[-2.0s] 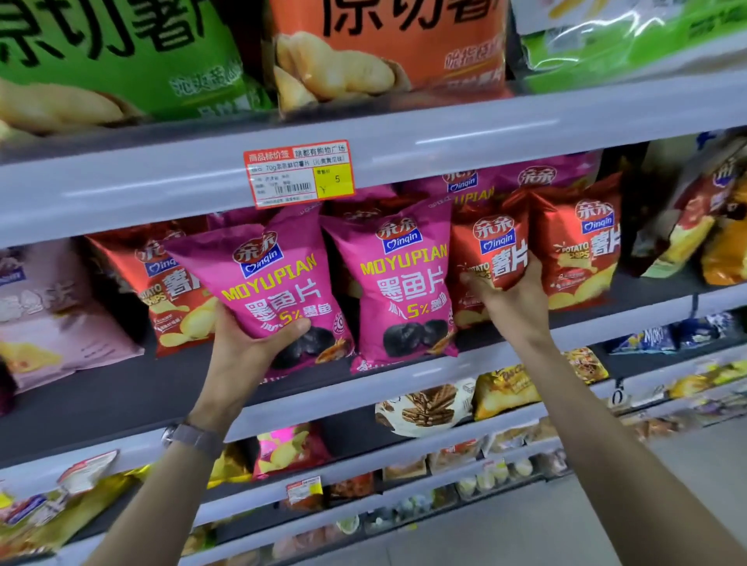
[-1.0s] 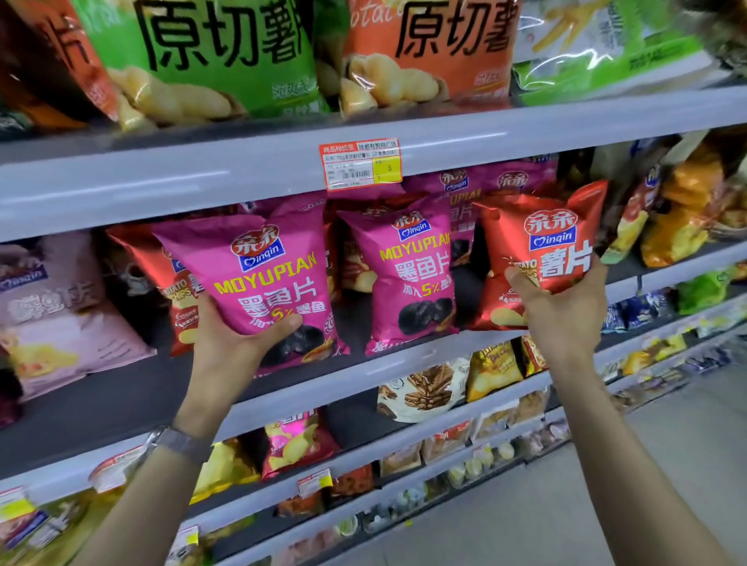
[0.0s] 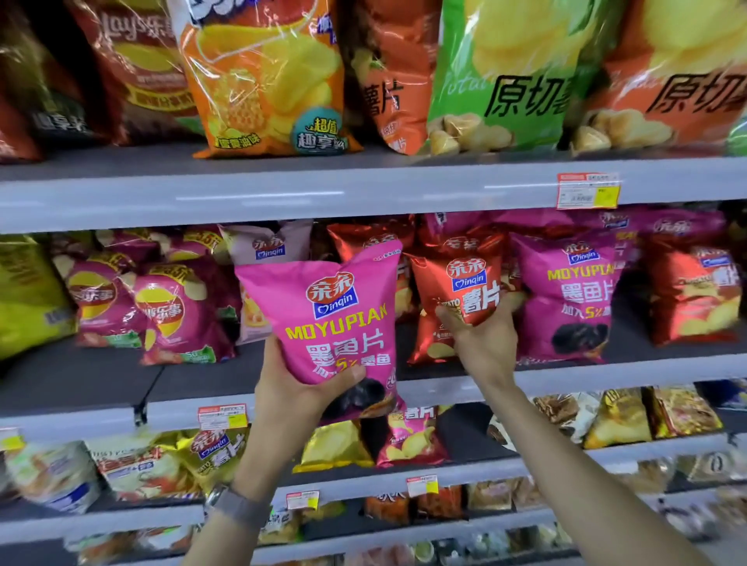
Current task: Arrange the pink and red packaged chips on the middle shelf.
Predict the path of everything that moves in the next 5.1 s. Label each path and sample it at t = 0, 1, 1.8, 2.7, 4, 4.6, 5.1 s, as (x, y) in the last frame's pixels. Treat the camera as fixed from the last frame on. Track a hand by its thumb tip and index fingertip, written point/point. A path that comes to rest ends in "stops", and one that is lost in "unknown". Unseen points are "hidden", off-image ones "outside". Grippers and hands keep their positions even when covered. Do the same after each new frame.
pink Moyupian chip bag: (335, 333) (634, 313) (667, 269) (658, 279) (637, 284) stops
pink Moyupian chip bag: (568, 294) (568, 294) (568, 294) (584, 284) (575, 279) (524, 297) (444, 325)
red Qinqin potato chip bag: (459, 294) (480, 294) stops
red Qinqin potato chip bag: (694, 292) (694, 292) (694, 292) (694, 292) outside (657, 303) (550, 287)
left hand: (365, 378)/(313, 332) (652, 372)/(583, 305) (676, 313)/(647, 277) (623, 302)/(547, 269) (613, 294)/(539, 259) (568, 320)/(488, 282) (487, 347)/(405, 306)
right hand: (438, 310)/(477, 297) (662, 338)/(644, 314) (689, 279)/(677, 271) (688, 276)/(679, 271) outside (647, 316)/(716, 282) (531, 297)/(596, 273)

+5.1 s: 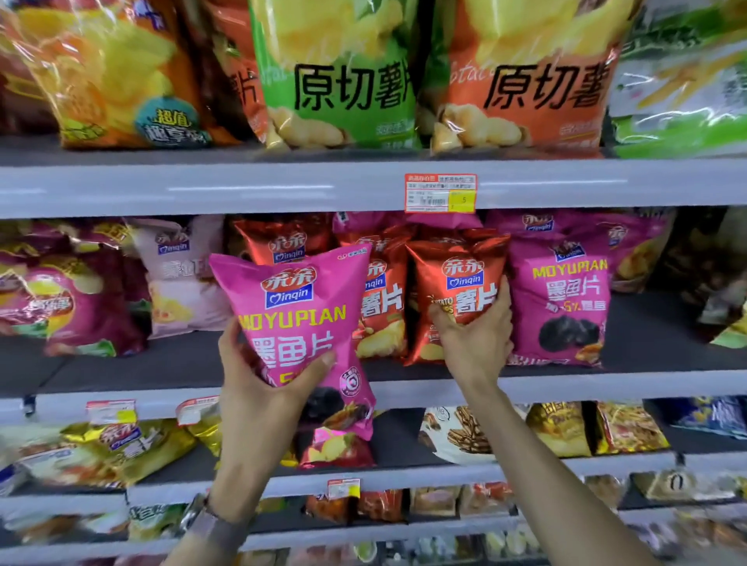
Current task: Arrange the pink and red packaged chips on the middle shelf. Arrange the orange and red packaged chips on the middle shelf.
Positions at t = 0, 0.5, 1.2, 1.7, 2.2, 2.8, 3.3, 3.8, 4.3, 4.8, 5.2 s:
pink Moyupian chip bag: (301, 333) (372, 340) (616, 327) (693, 284) (647, 289) stops
left hand: (332, 358)/(260, 310) (397, 366)/(324, 299) (652, 326)/(581, 281) (723, 310)/(669, 277) (682, 332)/(621, 294) (673, 355)/(632, 312) (710, 361)/(683, 334) outside outside outside outside
right hand: (432, 304)/(504, 281) (451, 324)/(514, 301) (603, 381)/(627, 328) (712, 315)/(709, 283) (670, 311)/(651, 292) (680, 317)/(665, 307) (721, 353)/(712, 342) outside outside outside outside

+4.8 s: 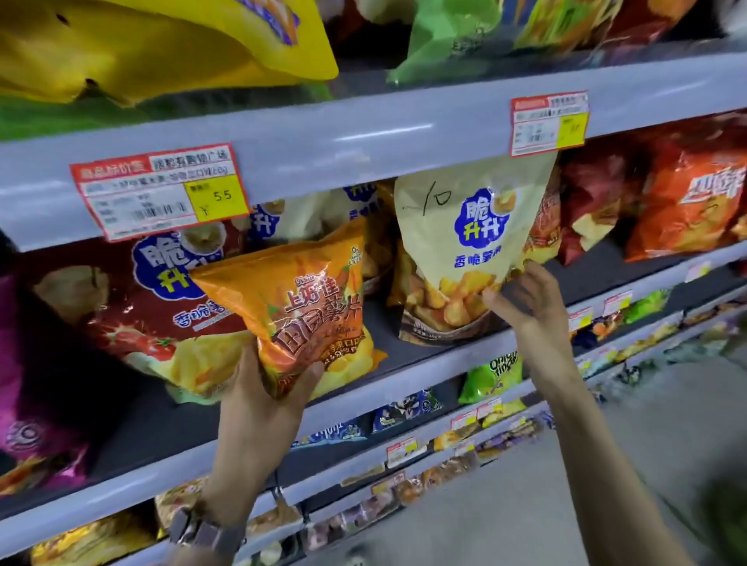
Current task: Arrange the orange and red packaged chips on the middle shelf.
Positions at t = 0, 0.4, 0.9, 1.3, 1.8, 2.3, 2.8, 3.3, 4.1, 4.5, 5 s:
orange Oishi hot and spicy chip bag: (303, 313) (304, 306) (268, 387) (270, 465) (391, 396) (501, 261) (465, 267) (463, 276) stops
cream potato wedge snack bag: (467, 247) (469, 242) (425, 255) (324, 281) (305, 291) stops
orange Oishi hot and spicy chip bag: (545, 222) (545, 222) (545, 222) (545, 222) (545, 222) (545, 222) (545, 222) (545, 222) (545, 222) (546, 207) (555, 203)
dark red Oishi chip bag: (593, 204) (593, 204) (593, 204) (593, 204) (593, 204) (593, 204) (593, 204) (593, 204) (593, 204) (610, 192) (590, 198)
left hand: (318, 365)/(280, 333) (321, 352)/(287, 329) (317, 429)/(279, 421) (327, 508)/(263, 499) (404, 450)/(364, 425) (505, 305)/(466, 282) (470, 310)/(429, 303) (482, 365)/(443, 335) (589, 291)/(548, 251) (579, 223)/(505, 213) (577, 213)/(523, 207)
right hand: (487, 292)/(522, 260) (486, 296)/(483, 275) (456, 306)/(451, 276) (367, 327)/(358, 299) (442, 344)/(417, 312) (516, 310)/(504, 273) (489, 326)/(470, 278) (530, 325)/(509, 276) (660, 292)/(648, 269) (611, 234)/(641, 187) (586, 216)/(621, 177)

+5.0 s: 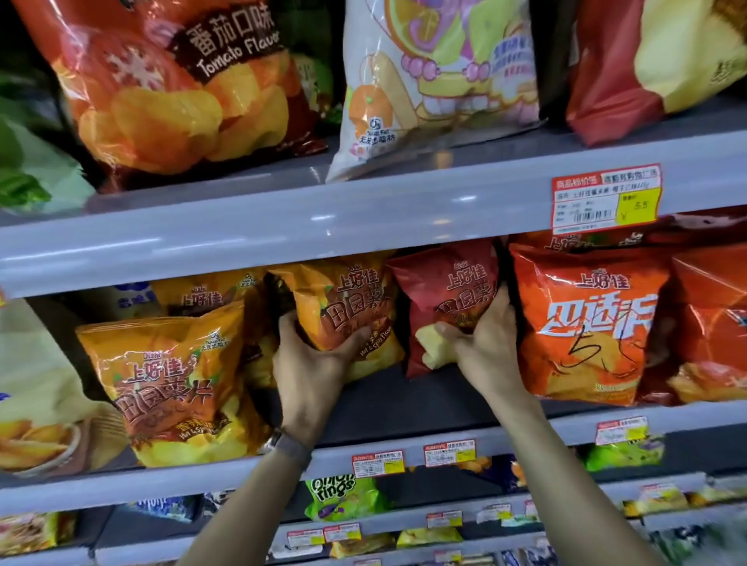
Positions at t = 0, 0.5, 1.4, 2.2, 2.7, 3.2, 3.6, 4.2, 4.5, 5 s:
orange Oishi hot and spicy chip bag: (344, 313) (331, 366) (417, 306) (467, 300) (474, 270) stops
dark red Oishi chip bag: (449, 303) (423, 303) (337, 318) stops
bright orange Oishi bag with white lettering: (587, 324) (587, 324) (587, 324) (587, 324) (587, 324) (587, 324) (587, 324) (555, 321) (556, 323) (521, 331)
red Oishi tomato chip bag: (712, 324) (712, 324) (712, 324) (712, 324) (712, 324) (712, 324) (712, 324) (745, 316) outside (716, 327)
left hand: (367, 329)/(312, 312) (350, 416)/(281, 371) (426, 327)/(375, 310) (466, 307)/(432, 296) (452, 406)/(445, 376) (484, 524)/(472, 520) (548, 516)/(523, 502) (619, 359)/(517, 314) (617, 352)/(554, 329) (579, 373)/(511, 347)
right hand: (437, 326)/(503, 280) (395, 343)/(434, 307) (476, 373)/(488, 351) (457, 374)/(474, 326) (472, 395)/(473, 389) (568, 562)/outside (614, 502)/outside outside outside (727, 375)/(741, 328)

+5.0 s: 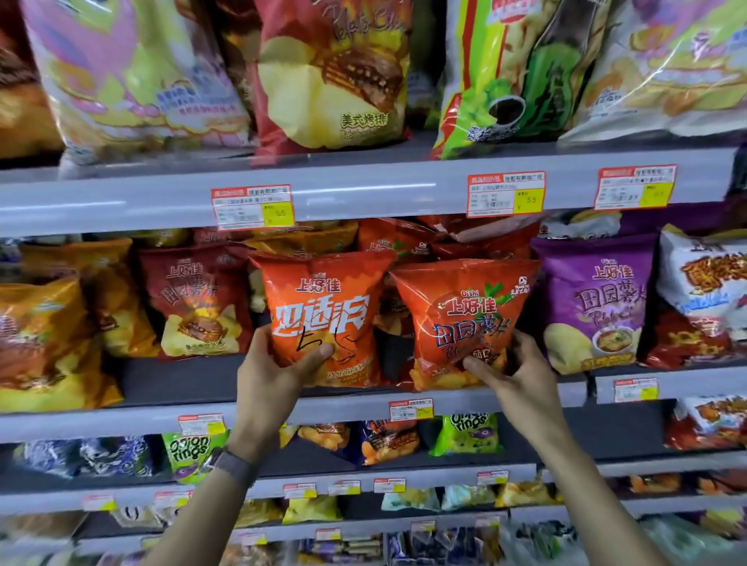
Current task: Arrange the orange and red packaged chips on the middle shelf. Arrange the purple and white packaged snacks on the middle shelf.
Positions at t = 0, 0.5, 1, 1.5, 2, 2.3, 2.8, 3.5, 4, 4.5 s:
bright orange Oishi bag with white lettering: (321, 317) (232, 356) (378, 379) (496, 313) (497, 310) (486, 317) stops
red Oishi tomato chip bag: (465, 323) (375, 318) (377, 308) stops
purple Oishi potato chip bag: (595, 303) (595, 303) (595, 303) (595, 303) (595, 303) (595, 303) (595, 303) (595, 303) (593, 296) (637, 305)
left hand: (330, 350)/(298, 329) (243, 397)/(212, 376) (377, 430)/(349, 387) (503, 351)/(456, 324) (512, 351)/(466, 326) (498, 358)/(459, 328) (484, 423)/(481, 409) (618, 377)/(570, 319) (627, 310)/(568, 298) (660, 333)/(601, 313)
right hand: (464, 361)/(494, 326) (377, 348)/(404, 326) (469, 402)/(458, 392) (544, 372)/(547, 344) (528, 368)/(534, 336) (520, 373)/(525, 342) (552, 402)/(550, 374) (718, 390)/(717, 367) (736, 303)/outside (727, 301)/(742, 280)

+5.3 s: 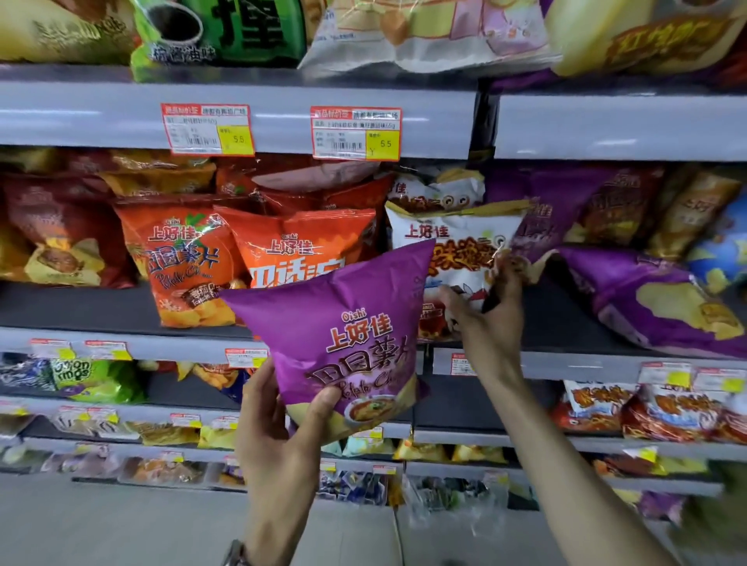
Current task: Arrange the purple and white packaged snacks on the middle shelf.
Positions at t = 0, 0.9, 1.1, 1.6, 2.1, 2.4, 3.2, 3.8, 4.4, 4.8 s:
purple Oishi potato chip bag: (344, 344) (582, 256) (579, 252) (562, 262) (562, 263) (561, 268) (565, 269) (557, 270) stops
white Oishi crab snack bag: (458, 257) (424, 272) (424, 272) (424, 272) (424, 272) (424, 272) (432, 263) (422, 269) (418, 274) (418, 274)
left hand: (332, 398)/(293, 356) (563, 276)/(526, 252) (555, 275)/(521, 251) (530, 285)/(505, 266) (546, 315)/(501, 269) (535, 333)/(508, 280) (479, 319)/(418, 260) (449, 318)/(392, 267) (594, 335)/(571, 308) (701, 315)/(634, 285)
right hand: (438, 287)/(484, 257) (623, 309)/(613, 290) (600, 303)/(604, 281) (584, 313)/(588, 288) (571, 317)/(601, 284) (562, 322)/(584, 288) (556, 316)/(578, 282) (547, 322)/(569, 291) (646, 338)/(636, 313) (746, 300)/(737, 287)

